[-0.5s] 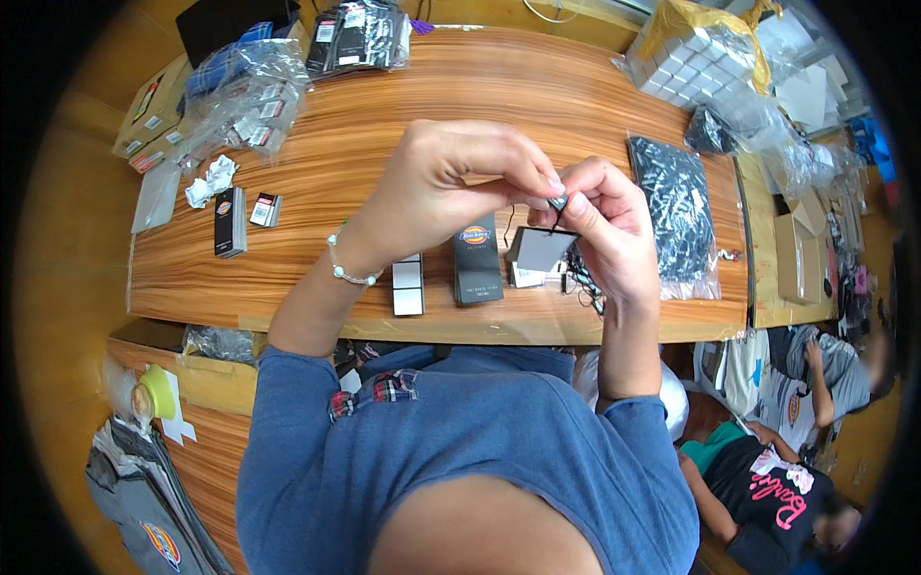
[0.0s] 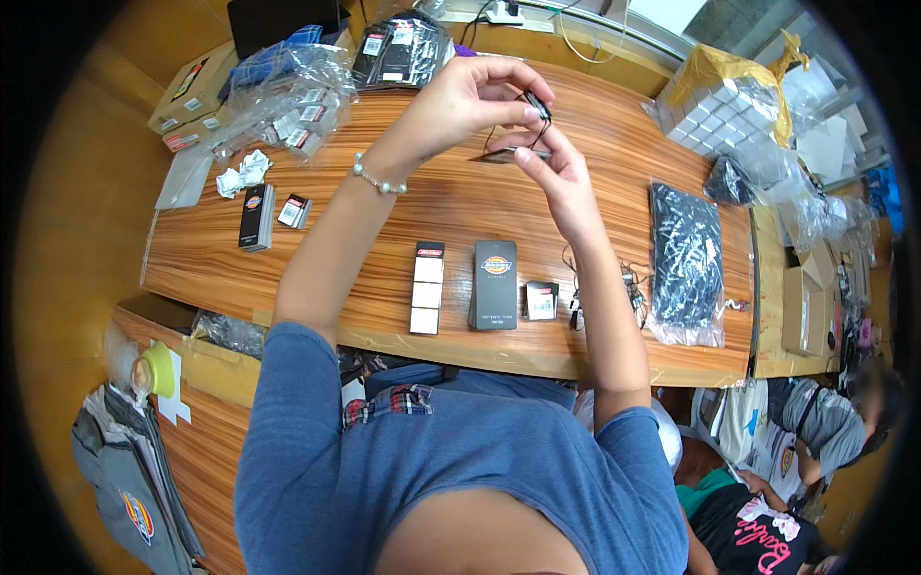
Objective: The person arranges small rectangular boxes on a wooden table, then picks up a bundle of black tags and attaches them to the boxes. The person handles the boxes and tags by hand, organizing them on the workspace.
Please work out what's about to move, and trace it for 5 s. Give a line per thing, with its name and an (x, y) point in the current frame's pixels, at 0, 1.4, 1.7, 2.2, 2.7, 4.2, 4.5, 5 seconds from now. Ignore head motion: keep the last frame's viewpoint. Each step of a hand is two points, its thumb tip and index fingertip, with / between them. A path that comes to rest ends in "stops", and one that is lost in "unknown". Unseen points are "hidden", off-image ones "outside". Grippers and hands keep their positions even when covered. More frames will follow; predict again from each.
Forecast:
strung bundle of hang tags: (511, 152) (472, 180) (476, 180) (464, 178) (464, 176) stops
large black Dickies tag: (495, 283) (495, 283) (495, 283) (495, 283) (495, 283) (495, 276) (428, 245) (476, 245)
small barcode tag: (541, 300) (541, 300) (541, 300) (541, 300) (541, 300) (550, 291) (550, 288) (558, 286)
left hand: (535, 113)/(548, 99) (478, 112)/(479, 109) (478, 183)/(485, 161) (460, 185)/(468, 161) (460, 181)/(471, 154) (494, 273)/(483, 233) (437, 217)/(460, 196) (467, 222)/(462, 217)
right hand: (516, 154)/(513, 120) (489, 150)/(488, 146) (497, 130)/(488, 126) (477, 109)/(474, 98) (493, 87)/(496, 70) (551, 294)/(557, 272) (553, 292)/(557, 270) (563, 287)/(566, 266)

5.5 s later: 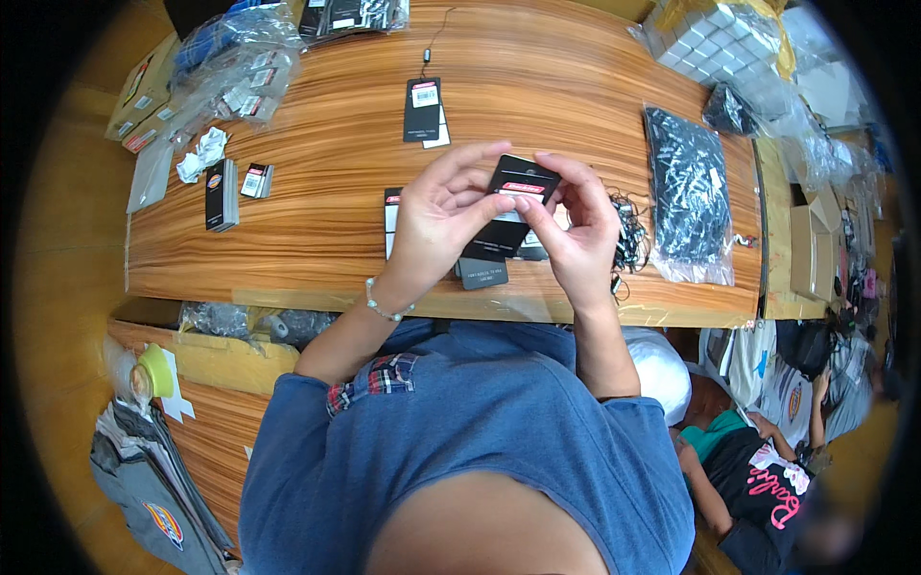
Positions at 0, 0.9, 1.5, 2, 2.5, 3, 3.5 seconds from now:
large black Dickies tag: (509, 213) (451, 212) (601, 241) (580, 168) (597, 266) (585, 266) (587, 261)
small barcode tag: (520, 196) (447, 194) (612, 213) (586, 135) (617, 259) (605, 263) (605, 258)
black string tag fastener: hidden (601, 174) (666, 160) (615, 192) (641, 210) (644, 222) (647, 236)
left hand: (509, 201)/(496, 139) (440, 190)/(427, 149) (598, 198)/(611, 179) (570, 126)/(583, 114) (628, 251)/(637, 231) (622, 258)/(632, 246) (619, 254)/(634, 238)
right hand: (520, 201)/(537, 157) (610, 171)/(612, 177) (686, 166)/(678, 170) (627, 207)/(628, 214) (634, 224)/(615, 212) (654, 243)/(644, 236) (673, 230)/(668, 228)

